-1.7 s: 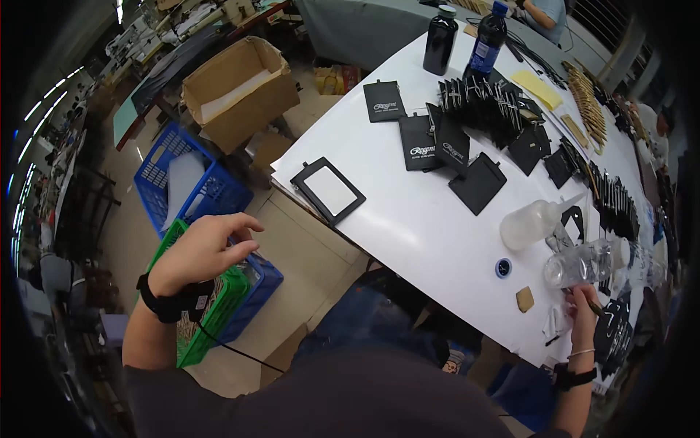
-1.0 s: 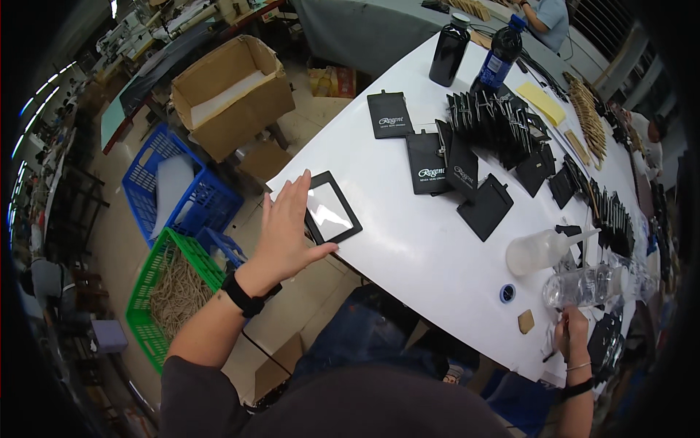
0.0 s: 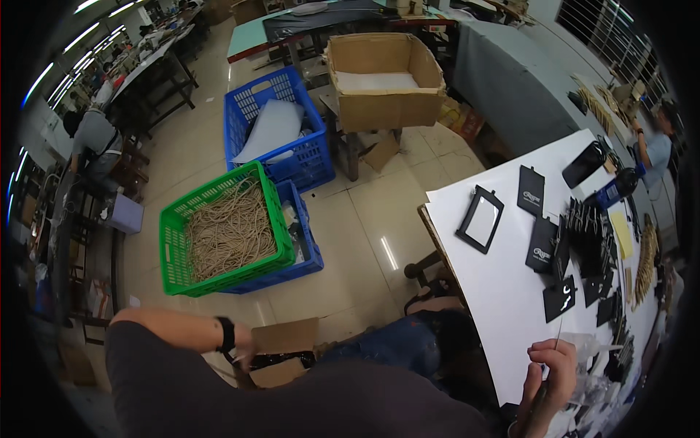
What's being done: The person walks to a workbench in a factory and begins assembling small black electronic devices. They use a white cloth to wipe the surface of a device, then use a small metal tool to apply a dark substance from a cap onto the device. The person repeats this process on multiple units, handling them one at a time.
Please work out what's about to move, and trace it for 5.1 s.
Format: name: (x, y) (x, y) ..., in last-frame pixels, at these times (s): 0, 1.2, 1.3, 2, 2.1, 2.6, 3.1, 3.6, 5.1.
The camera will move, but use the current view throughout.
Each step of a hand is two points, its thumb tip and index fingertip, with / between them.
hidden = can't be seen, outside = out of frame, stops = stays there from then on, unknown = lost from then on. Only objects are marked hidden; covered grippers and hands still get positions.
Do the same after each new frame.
wooden-handled metal awl: (540, 392) (531, 294) (525, 265) (502, 207) (502, 203) (517, 234) (500, 403) (541, 409) (547, 397)
black Regent logo card holder: (530, 191) (530, 191) (530, 191) (530, 191) (530, 191) (544, 191) (521, 324) (509, 336) (513, 335)
left hand: (253, 375)/(261, 356) (243, 252)/(252, 269) (284, 274)/(299, 298) (439, 308)/(469, 300) (444, 313)/(468, 303) (482, 224)/(501, 237) (512, 310)/(523, 320) (503, 319)/(511, 331) (503, 329)/(508, 334)
right hand: (536, 357)/(537, 355) (529, 258)/(547, 245) (523, 234)/(545, 220) (518, 202)/(534, 198) (523, 205)/(538, 200) (524, 227)/(570, 210) (513, 382)/(550, 362) (535, 385)/(536, 379) (544, 372)/(539, 374)

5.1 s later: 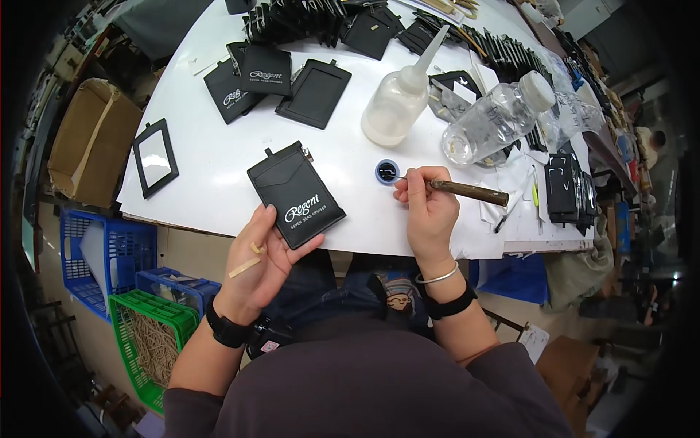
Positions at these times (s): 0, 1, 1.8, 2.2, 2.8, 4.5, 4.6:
wooden-handled metal awl: (457, 189) (445, 209) (392, 239) (386, 242) (384, 243) (374, 287) (375, 291)
left hand: (270, 206)/(289, 200) (270, 205)/(293, 192) (272, 201)/(303, 195) stops
right hand: (411, 172)/(411, 179) (393, 191)/(389, 195) (329, 229)/(328, 227) (321, 232)/(325, 233) (320, 232)/(323, 234) (340, 251)/(351, 247) (340, 252)/(351, 249)

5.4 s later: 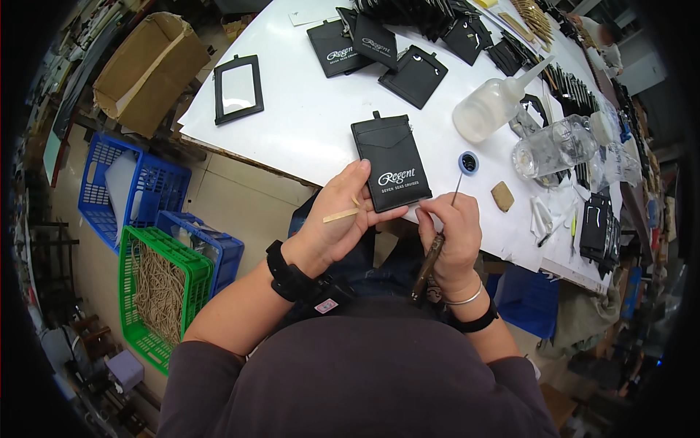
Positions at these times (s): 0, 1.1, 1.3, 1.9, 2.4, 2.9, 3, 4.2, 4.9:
wooden-handled metal awl: (433, 252) (451, 241) (448, 237) (439, 232) (436, 242) (439, 241) (440, 243) (435, 243) (512, 226)
black Regent logo card holder: (390, 162) (182, 120) (185, 109) (233, 80) (217, 108) stops
black Regent logo card holder: (375, 41) (375, 41) (375, 41) (375, 41) (375, 41) (375, 41) (375, 40) (367, 183) (394, 223)
black card holder with clear window: (237, 89) (237, 89) (237, 89) (281, 65) stops
left hand: (364, 160)/(390, 162) (159, 129)/(178, 117) (163, 116)/(179, 108) (206, 82)/(228, 75) (178, 122)/(172, 96) (342, 41)/(342, 57) (349, 43)/(348, 58) (340, 145)/(344, 143) (379, 205)/(384, 182)
right hand: (419, 209)/(426, 202) (436, 195)/(443, 201) (433, 196)/(439, 200) (427, 200)/(435, 197) (420, 197)/(428, 191) (421, 204)/(436, 202) (422, 204)/(437, 200) (407, 215)/(408, 189) (489, 182)/(483, 170)

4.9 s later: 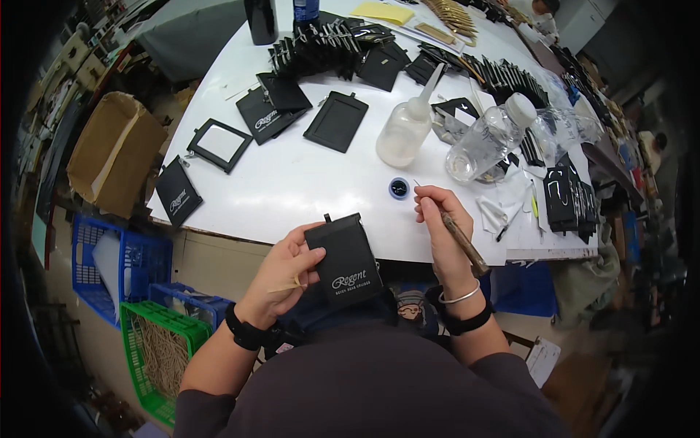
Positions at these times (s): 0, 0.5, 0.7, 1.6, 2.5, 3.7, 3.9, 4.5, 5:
wooden-handled metal awl: (457, 235) (458, 213) (453, 215) (452, 224) (417, 248) stops
left hand: (325, 248)/(329, 226) (333, 252)/(339, 233) (333, 253)/(338, 233) (333, 251)/(339, 235) (339, 247)/(349, 235) stops
right hand: (424, 202)/(416, 192) (421, 195)/(419, 200) (418, 196)/(418, 200) (423, 201)/(421, 202) (365, 236)/(366, 239) (362, 240)/(364, 241) unknown

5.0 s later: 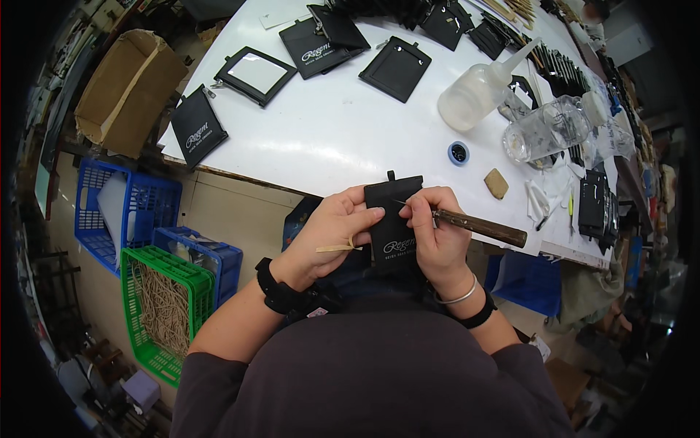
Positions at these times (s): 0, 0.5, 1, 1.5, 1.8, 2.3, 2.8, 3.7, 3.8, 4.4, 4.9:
wooden-handled metal awl: (468, 222) (468, 221) (467, 222) (465, 221) (465, 221) (467, 235) (423, 249) (503, 248) (505, 238) (512, 199) (504, 188)

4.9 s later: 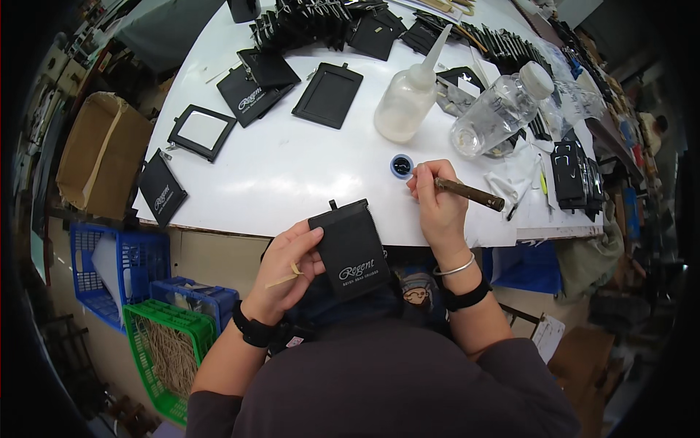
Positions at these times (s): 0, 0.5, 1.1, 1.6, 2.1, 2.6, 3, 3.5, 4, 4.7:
wooden-handled metal awl: (459, 189) (430, 243) (420, 235) (419, 235) (420, 242) (526, 257) (538, 153) (499, 175) (535, 171) hidden
right hand: (420, 167)/(420, 178) (370, 226)/(371, 229) (359, 223)/(362, 224) (358, 222)/(361, 224) (362, 223)/(361, 219) (509, 220)/(513, 203) (510, 142)/(507, 140) (488, 162)/(491, 155) (511, 152)/(514, 144) (457, 218)/(458, 211)

